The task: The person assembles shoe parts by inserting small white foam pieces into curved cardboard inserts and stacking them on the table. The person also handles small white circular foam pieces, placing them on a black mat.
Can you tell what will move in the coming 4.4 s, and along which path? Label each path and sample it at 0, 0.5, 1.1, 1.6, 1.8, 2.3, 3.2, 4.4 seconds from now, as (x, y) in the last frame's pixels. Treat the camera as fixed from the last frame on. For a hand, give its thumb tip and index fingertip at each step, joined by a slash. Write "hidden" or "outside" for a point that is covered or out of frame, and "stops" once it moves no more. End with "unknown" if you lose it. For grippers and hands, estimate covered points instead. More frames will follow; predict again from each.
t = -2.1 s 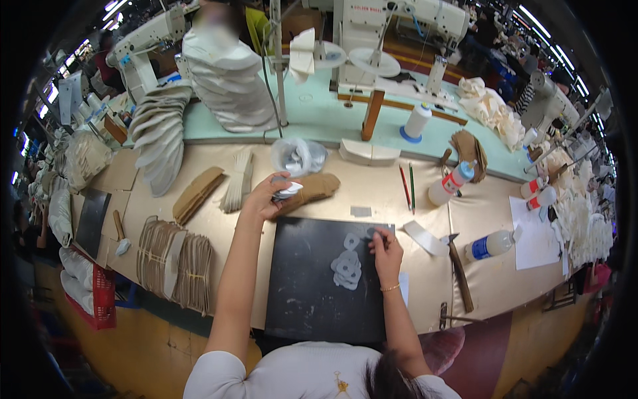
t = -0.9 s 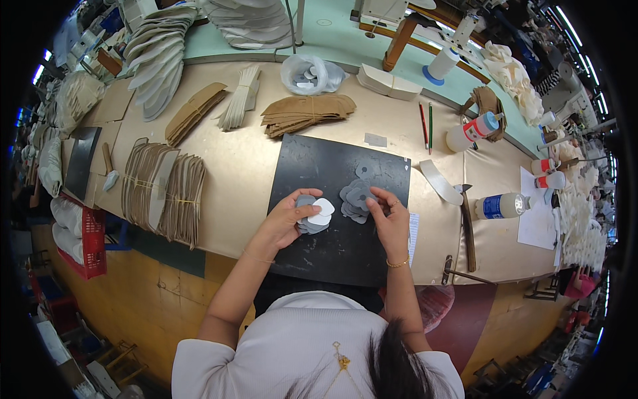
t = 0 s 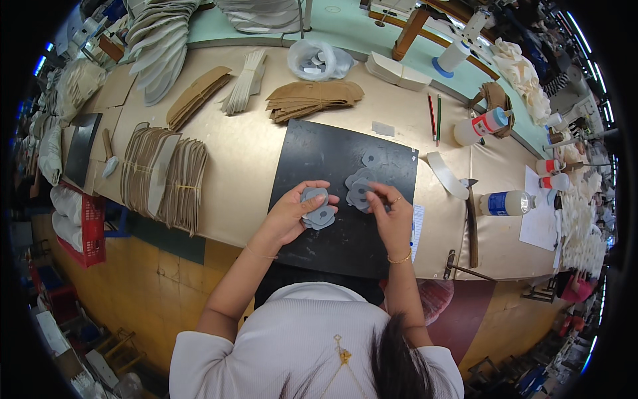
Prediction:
left hand: (323, 194)/(326, 184) (332, 212)/(335, 188) (333, 217)/(333, 188) (327, 209)/(321, 186) (324, 206)/(320, 186) (325, 209)/(329, 183) (322, 207)/(326, 200) (319, 208)/(316, 189)
right hand: (367, 197)/(369, 186) (334, 212)/(341, 192) (356, 193)/(362, 187) (337, 205)/(342, 195) (357, 193)/(364, 186) (347, 192)/(348, 187) (341, 204)/(344, 197) (329, 210)/(330, 204)

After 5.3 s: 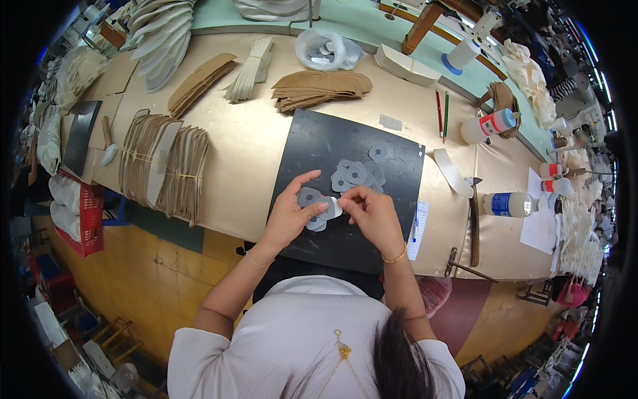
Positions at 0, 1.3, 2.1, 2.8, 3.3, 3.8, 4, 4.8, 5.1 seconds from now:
handful of grey and white foam cutouts: (315, 207) (315, 206) (316, 190) (309, 194) (319, 200) (311, 81) (317, 48) hidden hidden
pile of grey foam rings: (357, 177) (357, 177) (357, 177) (357, 177) (357, 177) (357, 177) (357, 177) (377, 174) (379, 182)
left hand: (328, 206)/(319, 173) (324, 195)/(324, 176) (327, 199)/(315, 162) (314, 189)/(312, 170) (320, 192)/(323, 191) (323, 84)/(318, 77) (323, 40)/(315, 38) (344, 200)/(347, 155) (343, 198)/(347, 159)
right hand: (341, 201)/(345, 201) (339, 199)/(344, 180) (332, 201)/(337, 201) (352, 190)/(366, 174) (332, 206)/(334, 187) (378, 177)/(389, 159) (388, 177)/(395, 165) (371, 163)/(383, 149) (371, 183)/(391, 157)

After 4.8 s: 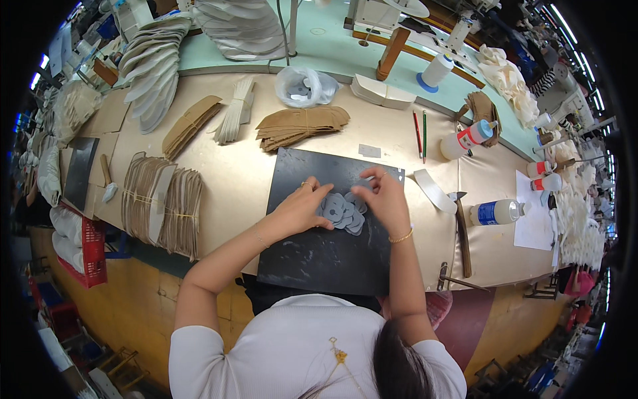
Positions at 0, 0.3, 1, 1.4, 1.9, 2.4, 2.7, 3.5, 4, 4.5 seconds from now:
pile of grey foam rings: (342, 211) (344, 213) (347, 218) (343, 224) (331, 236) (312, 237) (300, 243) (301, 253) (306, 244) (321, 235)
left hand: (331, 229)/(330, 186) (330, 227)/(331, 190) (338, 234)/(338, 204) (335, 236)/(333, 215) (321, 247)/(322, 224) (299, 246)/(299, 222) (294, 244)/(295, 219) (300, 239)/(297, 222) (308, 240)/(304, 227) (311, 231)/(311, 220)
right hand: (353, 193)/(363, 178) (354, 211)/(372, 184) (344, 230)/(358, 207) (340, 233)/(347, 215) (330, 248)/(330, 220) (297, 247)/(319, 210) (283, 257)/(295, 218) (284, 266)/(292, 219) (304, 255)/(314, 219) (316, 244)/(314, 220)

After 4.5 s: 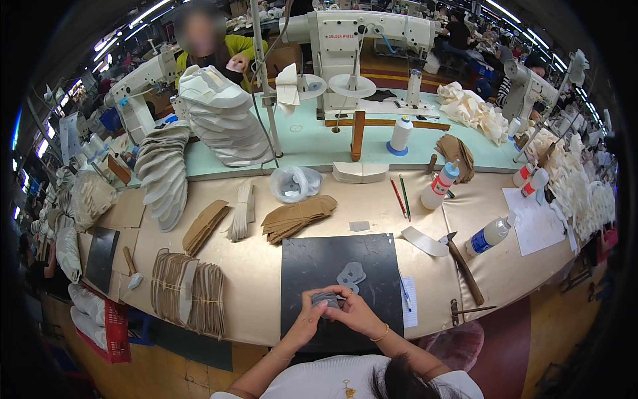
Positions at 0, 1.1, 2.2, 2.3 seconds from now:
pile of grey foam rings: (325, 300) (307, 298) (300, 287) (299, 287)
left hand: (320, 301)/(320, 293) (299, 283)/(306, 281) (292, 276)/(305, 269) (292, 277)/(304, 269)
right hand: (326, 310)/(321, 292) (306, 298)/(313, 277) stops

